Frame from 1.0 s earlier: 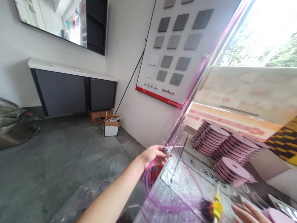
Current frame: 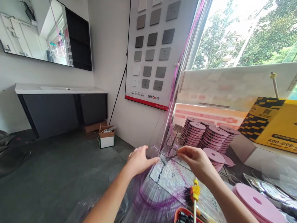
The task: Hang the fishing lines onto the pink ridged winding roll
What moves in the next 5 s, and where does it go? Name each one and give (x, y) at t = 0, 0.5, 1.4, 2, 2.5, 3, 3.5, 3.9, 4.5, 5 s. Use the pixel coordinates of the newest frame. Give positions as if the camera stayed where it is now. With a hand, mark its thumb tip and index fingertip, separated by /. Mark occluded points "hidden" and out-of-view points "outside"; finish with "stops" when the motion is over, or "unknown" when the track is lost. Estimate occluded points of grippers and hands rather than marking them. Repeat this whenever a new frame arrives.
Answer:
bunch of small silver swivels on fishing lines: (165, 160) (168, 167) (169, 150) (172, 153) (169, 141) (167, 138) (171, 139) (176, 137) (181, 140) (178, 143)
left hand: (161, 160)/(156, 150) (160, 145)/(160, 148) (152, 141)/(155, 144) (150, 138)/(155, 146) (173, 152)/(174, 158) (169, 147)/(164, 136) (181, 144)/(175, 140) (181, 143)/(173, 137) (159, 135)/(166, 140) (181, 153)/(171, 138)
right hand: (176, 154)/(177, 158) (177, 159)/(177, 161) (187, 150)/(185, 147) (189, 151)/(187, 148) (183, 141)/(183, 142) (184, 137)/(180, 140) (182, 146)/(179, 143) (181, 149)/(179, 139) (186, 150)/(184, 143) (184, 151)/(181, 146)

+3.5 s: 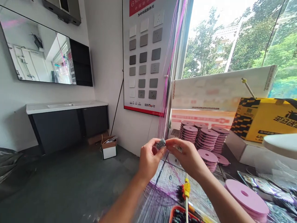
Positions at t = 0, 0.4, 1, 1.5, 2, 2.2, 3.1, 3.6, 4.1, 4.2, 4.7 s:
bunch of small silver swivels on fishing lines: (161, 144) (165, 142) (168, 144) (166, 147) (165, 146) (165, 146) (169, 145) (173, 144) (204, 131) (213, 135) (196, 159)
left hand: (169, 148)/(165, 144) (169, 147)/(163, 142) (152, 142)/(158, 145) (169, 155)/(162, 144) (172, 156)/(163, 144) (169, 154)/(161, 143) (167, 149)/(164, 147) (158, 144)/(162, 149) (166, 166)/(167, 166) (159, 168)/(162, 160) (180, 188)/(185, 183)
right hand: (169, 149)/(167, 147) (167, 151)/(167, 143) (171, 152)/(171, 146) (169, 153)/(169, 149) (168, 151)/(169, 148) (169, 152)/(170, 149) (174, 153)/(175, 150) (176, 149)/(179, 148) (198, 139)/(206, 136) (204, 140)/(211, 136) (198, 161)/(199, 159)

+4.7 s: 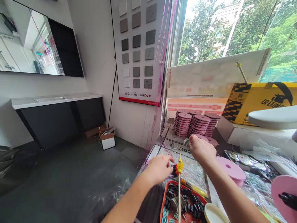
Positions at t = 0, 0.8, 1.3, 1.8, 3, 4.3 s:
wooden stick with yellow and black line fittings: (179, 168) (178, 167) (156, 147) (106, 112) (169, 157) (189, 153)
left hand: (172, 167)/(176, 162) (180, 172)/(177, 164) (151, 154)/(151, 144) (100, 123)/(101, 112) (168, 157)/(166, 156) (193, 177)/(199, 174)
right hand: (188, 143)/(190, 142) (181, 159)/(183, 156) (175, 162)/(178, 160) (176, 164)/(177, 165) unknown

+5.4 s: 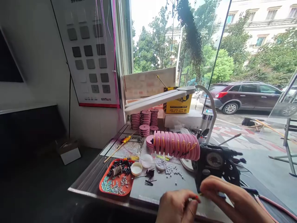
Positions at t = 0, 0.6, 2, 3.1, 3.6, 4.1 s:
left hand: (196, 201)/(201, 203) (173, 165)/(180, 175) (170, 162)/(161, 143) (174, 190)/(184, 211) (178, 196)/(189, 219) unknown
right hand: (204, 192)/(206, 199) (167, 136)/(170, 142) (170, 136)/(167, 137) unknown

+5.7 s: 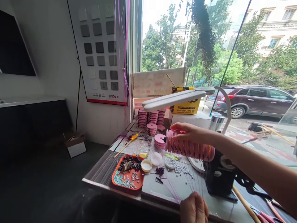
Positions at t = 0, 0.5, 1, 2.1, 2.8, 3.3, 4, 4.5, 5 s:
bunch of thin purple fishing lines: hidden (187, 183) (188, 182) (189, 181) (191, 182) (192, 182) stops
right hand: (172, 138)/(169, 132) (179, 137)/(172, 131) (178, 136)/(176, 132) (189, 138)/(183, 134) (189, 139)/(184, 133) (197, 139)/(186, 133) (200, 137)/(190, 134) (202, 139)/(190, 133) (208, 137)/(195, 134)

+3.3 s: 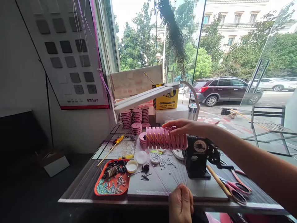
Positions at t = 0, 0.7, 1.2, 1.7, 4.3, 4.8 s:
right hand: (170, 134)/(162, 129) (172, 131)/(166, 130) (174, 133)/(166, 128) (179, 131)/(171, 129) (177, 130)/(171, 128) (179, 130)/(171, 126)

